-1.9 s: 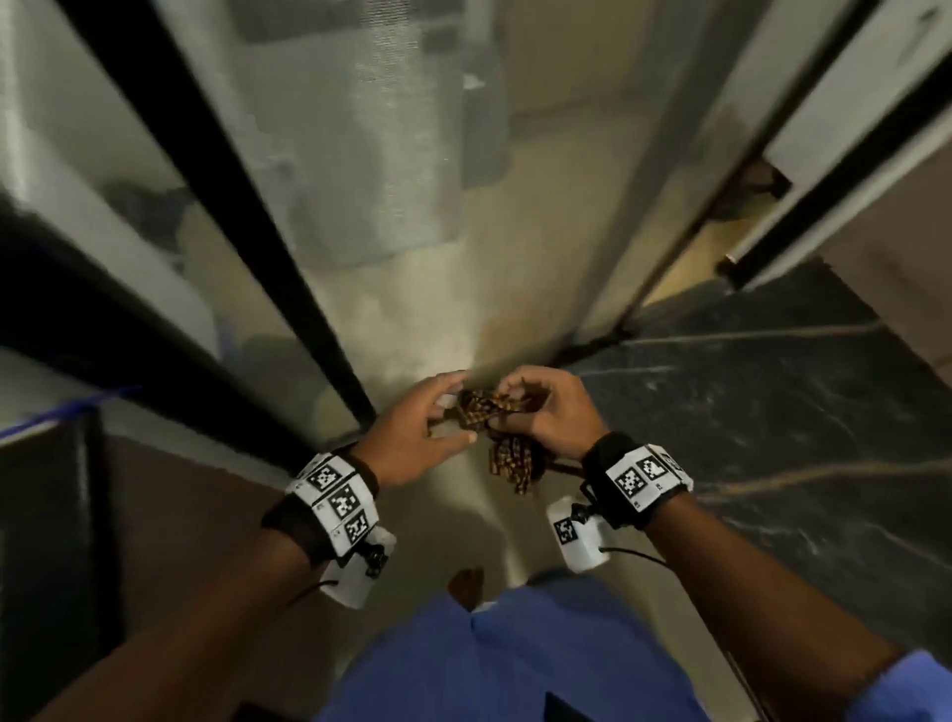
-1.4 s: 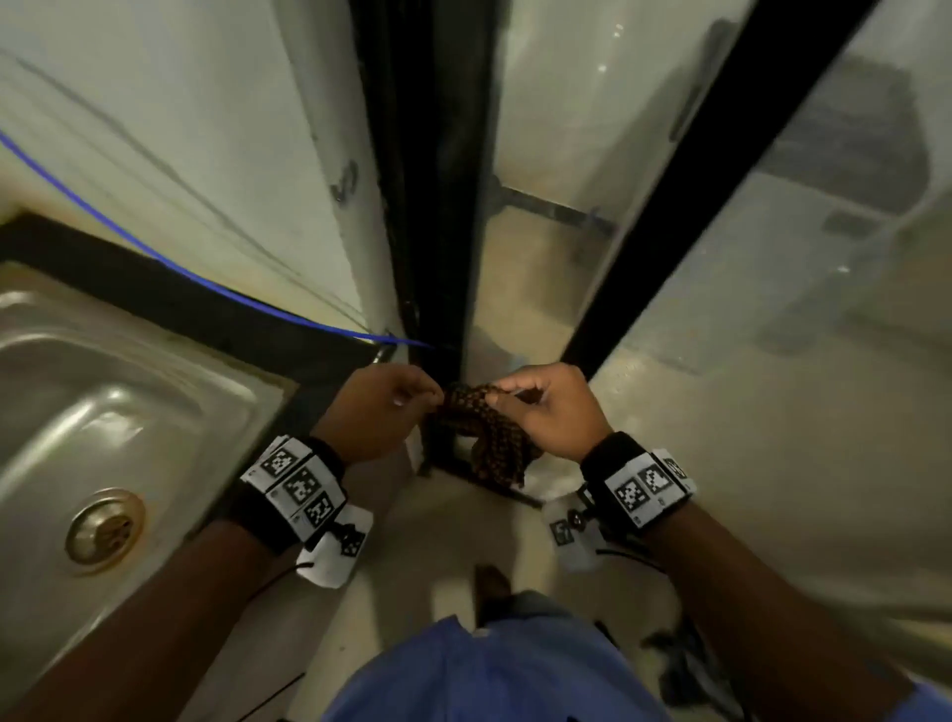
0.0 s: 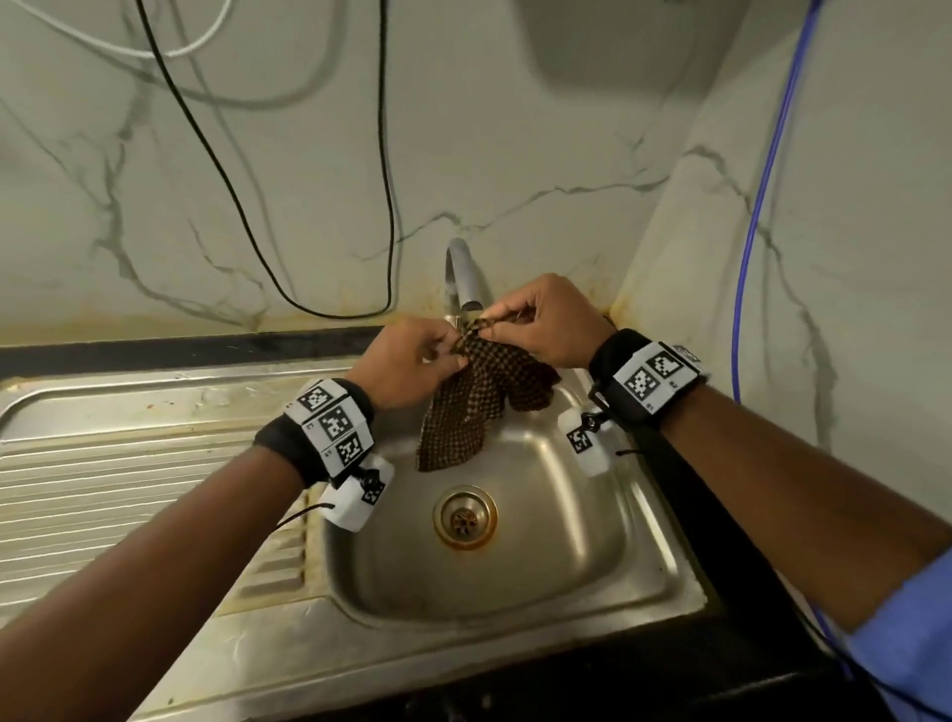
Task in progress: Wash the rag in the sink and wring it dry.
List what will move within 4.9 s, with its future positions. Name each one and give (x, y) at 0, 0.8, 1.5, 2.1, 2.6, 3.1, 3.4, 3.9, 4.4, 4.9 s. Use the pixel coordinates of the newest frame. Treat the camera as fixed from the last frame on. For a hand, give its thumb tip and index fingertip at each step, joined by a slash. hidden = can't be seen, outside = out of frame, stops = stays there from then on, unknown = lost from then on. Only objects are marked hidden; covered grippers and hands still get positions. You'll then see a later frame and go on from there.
brown checkered rag: (476, 392) (463, 399) (471, 382) (459, 396) (447, 396) (454, 393) (475, 386) (473, 378) (475, 388) (444, 385)
small metal tap handle: hidden (476, 320) (466, 315) (451, 318) stops
left hand: (462, 363)/(450, 370) (467, 373)/(469, 372) (474, 356)/(459, 349) (464, 352)/(461, 359) (450, 355)/(450, 364) (438, 356)/(436, 360) (458, 365)/(463, 345) (449, 349)/(459, 352) (458, 365)/(453, 354) (445, 360)/(449, 358)
right hand: (486, 331)/(479, 314) (476, 329)/(471, 318) (455, 321)/(466, 328) (464, 365)/(452, 338) (461, 386)/(442, 355) (470, 370)/(463, 356) (468, 368)/(464, 360) (498, 358)/(487, 361) (463, 358)/(460, 346) (464, 370)/(460, 352)

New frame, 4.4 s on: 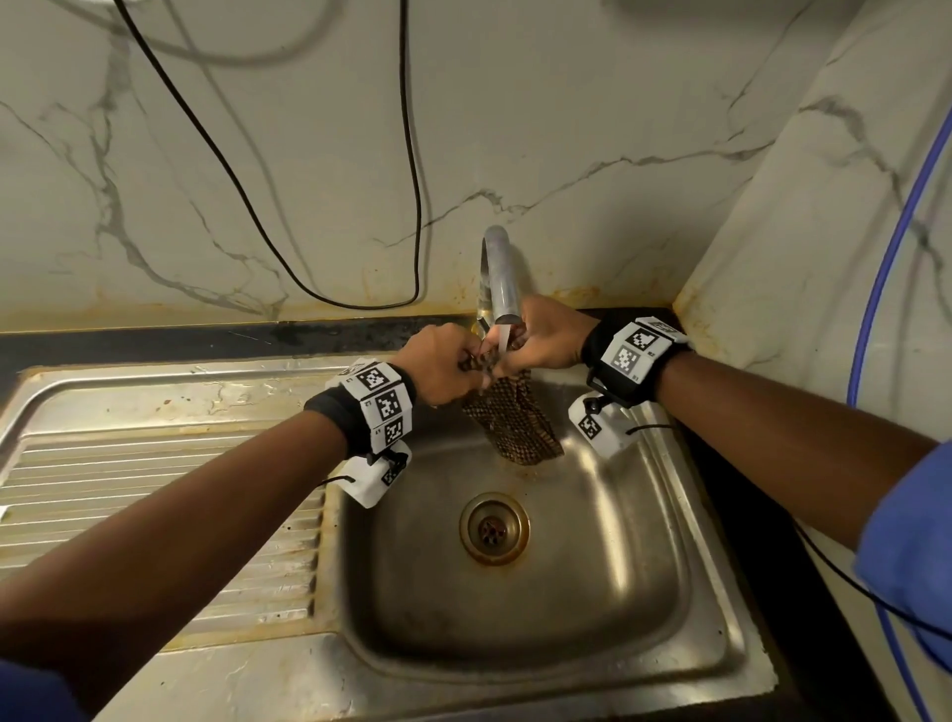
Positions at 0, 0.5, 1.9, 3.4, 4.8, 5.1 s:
brown checkered rag: (509, 409) (472, 402) (487, 419) (496, 404) (499, 422) (478, 427)
left hand: (489, 381)/(484, 366) (475, 375)/(479, 372) (499, 373)/(504, 370) (456, 390)/(470, 385) (490, 395)/(486, 399) (491, 386)/(489, 393)
right hand: (496, 374)/(493, 359) (497, 386)/(493, 363) (503, 397)/(502, 393) (491, 386)/(499, 390) (492, 376)/(486, 368) (495, 384)/(485, 359)

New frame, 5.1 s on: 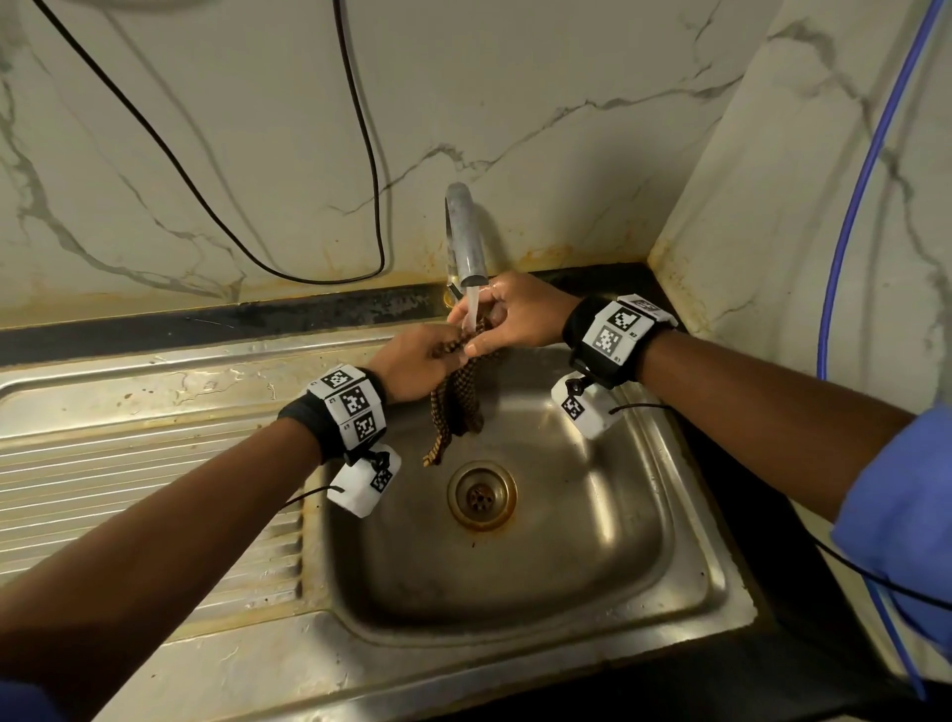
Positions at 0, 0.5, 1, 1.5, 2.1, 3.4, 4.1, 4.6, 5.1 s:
brown checkered rag: (454, 396) (456, 383) (457, 380) (495, 372) (482, 385) (505, 352) (492, 386) (509, 373) (475, 400)
left hand: (464, 353)/(464, 360) (452, 343)/(444, 322) (445, 353)/(457, 357) (469, 350)/(476, 345) (476, 348)/(476, 343) (472, 357)/(472, 358) (490, 369)/(481, 366) (485, 355)/(486, 358) (497, 357)/(492, 352)
right hand: (468, 351)/(456, 326) (459, 333)/(456, 311) (475, 334)/(463, 309) (515, 336)/(509, 328) (495, 347)/(494, 356) (522, 307)/(525, 328) (503, 352)/(494, 346) (550, 346)/(548, 352) (493, 376)/(488, 375)

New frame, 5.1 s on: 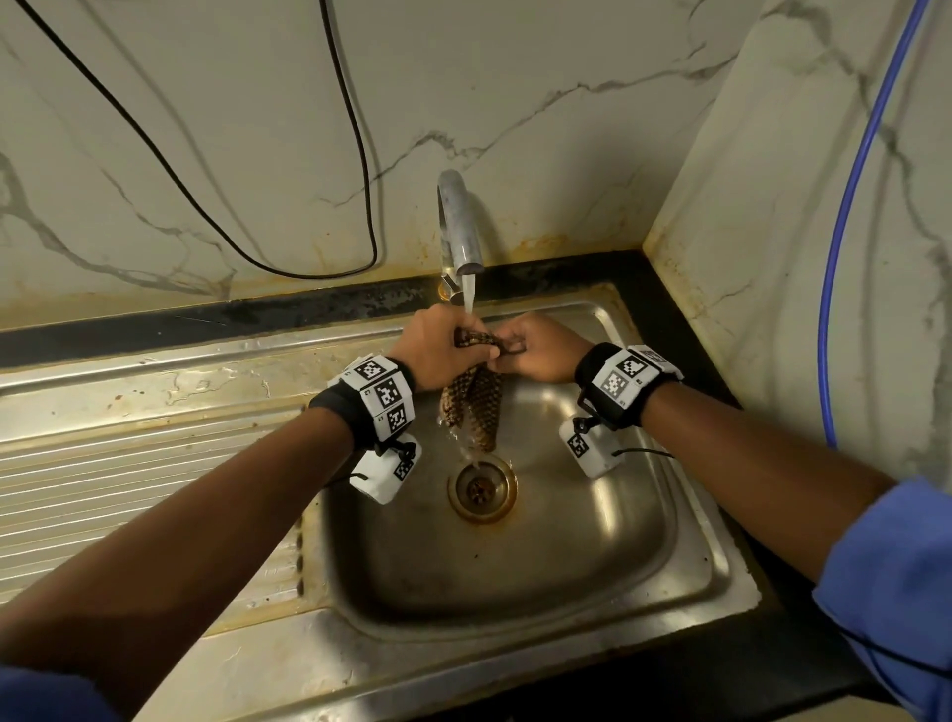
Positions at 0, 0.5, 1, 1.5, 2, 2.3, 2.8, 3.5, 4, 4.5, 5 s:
brown checkered rag: (473, 392) (492, 376) (459, 366) (459, 373) (467, 366) (480, 382) (463, 367) (467, 374) (486, 355) (505, 372) (491, 364)
left hand: (495, 347)/(489, 343) (480, 332)/(476, 335) (452, 317)/(451, 318) (437, 338)/(452, 328) (424, 311)/(441, 315) (433, 357)/(448, 330) (421, 346)/(440, 342) (454, 345)/(433, 358) (460, 386)/(457, 387) (494, 342)/(505, 342) (478, 350)/(473, 346)
right hand: (491, 367)/(485, 366) (477, 353)/(501, 357) (461, 359)/(475, 361) (447, 349)/(453, 350) (475, 359)/(487, 371) (448, 349)/(452, 352) (480, 355)/(484, 349) (465, 329)/(456, 316) (486, 302)/(476, 286) (545, 368)/(525, 338) (490, 328)/(470, 324)

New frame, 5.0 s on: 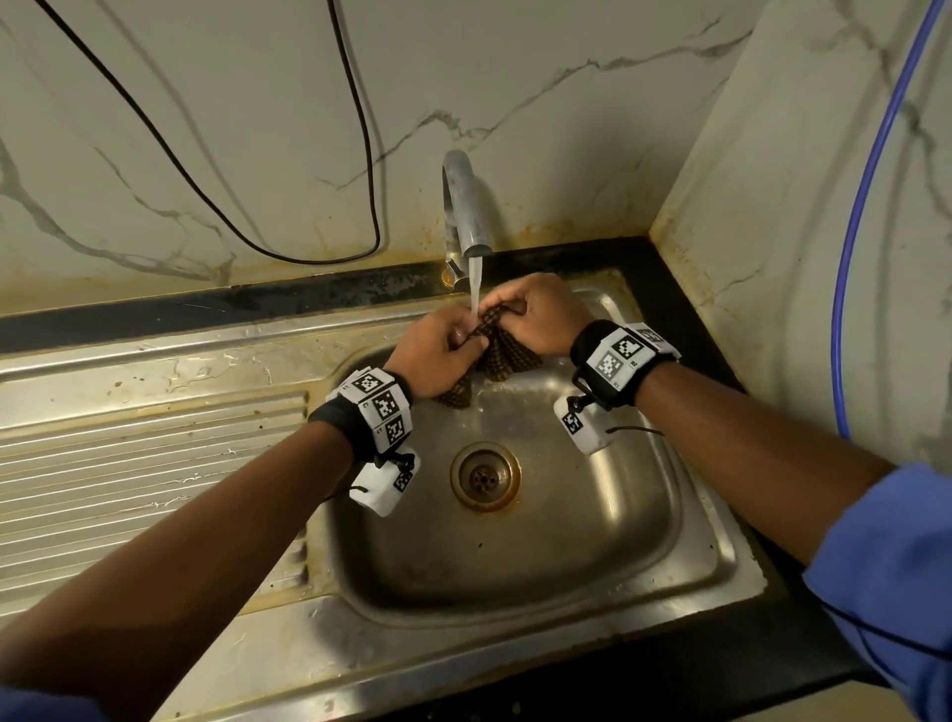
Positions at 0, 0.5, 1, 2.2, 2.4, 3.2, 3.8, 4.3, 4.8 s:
brown checkered rag: (497, 350) (485, 338) (505, 350) (467, 355) (486, 360) (480, 363) (476, 355) (478, 363) (485, 377)
left hand: (484, 336)/(479, 332) (474, 367)/(466, 309) (484, 347)/(481, 324) (468, 386)/(464, 347) (462, 357)/(464, 361) (463, 365)/(461, 340) (448, 336)/(455, 336) (464, 366)/(475, 332) (495, 362)/(489, 348)
right hand: (496, 313)/(475, 310) (512, 291)/(483, 292) (537, 339)/(519, 327) (488, 349)/(461, 325) (508, 338)/(473, 324) (463, 344)/(455, 339) (477, 340)/(479, 338) (480, 344)/(461, 315) (497, 330)/(484, 330)

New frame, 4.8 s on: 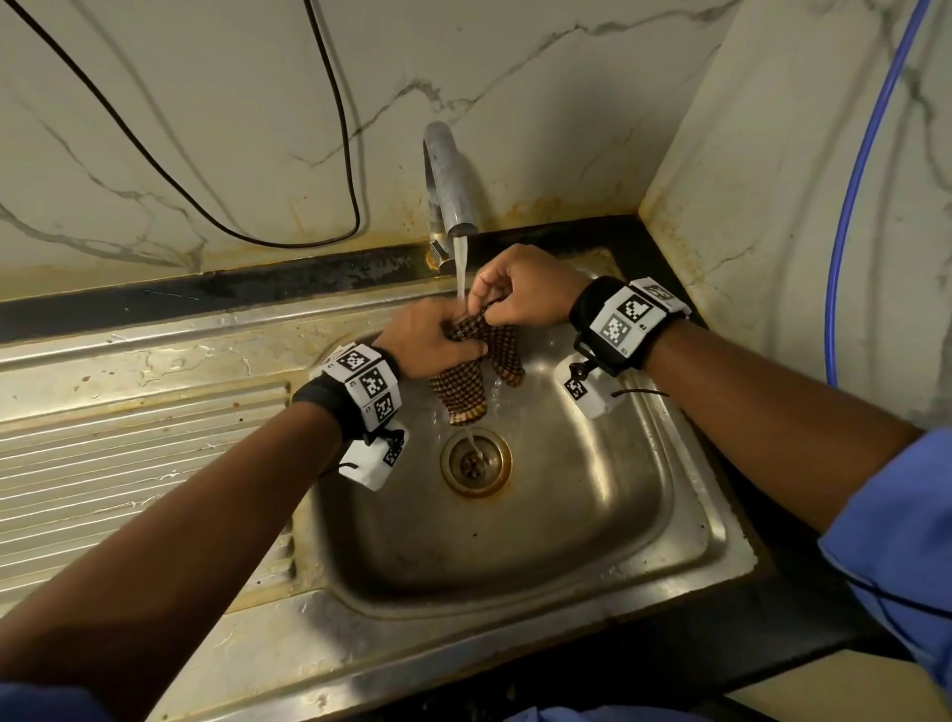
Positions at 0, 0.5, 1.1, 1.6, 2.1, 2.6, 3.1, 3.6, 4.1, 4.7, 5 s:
brown checkered rag: (473, 363) (503, 336) (471, 341) (439, 359) (448, 348) (475, 343) (464, 354) (465, 361) (490, 346) (489, 353) (489, 334)
left hand: (483, 347)/(477, 333) (468, 325)/(468, 327) (449, 304)/(453, 305) (400, 340)/(408, 309) (427, 311)/(445, 306) (461, 307)/(452, 302) (455, 335)/(456, 314) (463, 339)/(455, 294) (480, 347)/(476, 339) (476, 352)/(471, 346) (468, 339)/(462, 344)
right hand: (485, 313)/(471, 314) (531, 320)/(518, 308) (506, 337)/(512, 347) (443, 332)/(427, 323) (464, 327)/(452, 304) (481, 326)/(476, 321) (461, 320)/(471, 347) (450, 347)/(460, 345) (507, 326)/(491, 318) (483, 330)/(479, 318) (507, 309)/(490, 303)

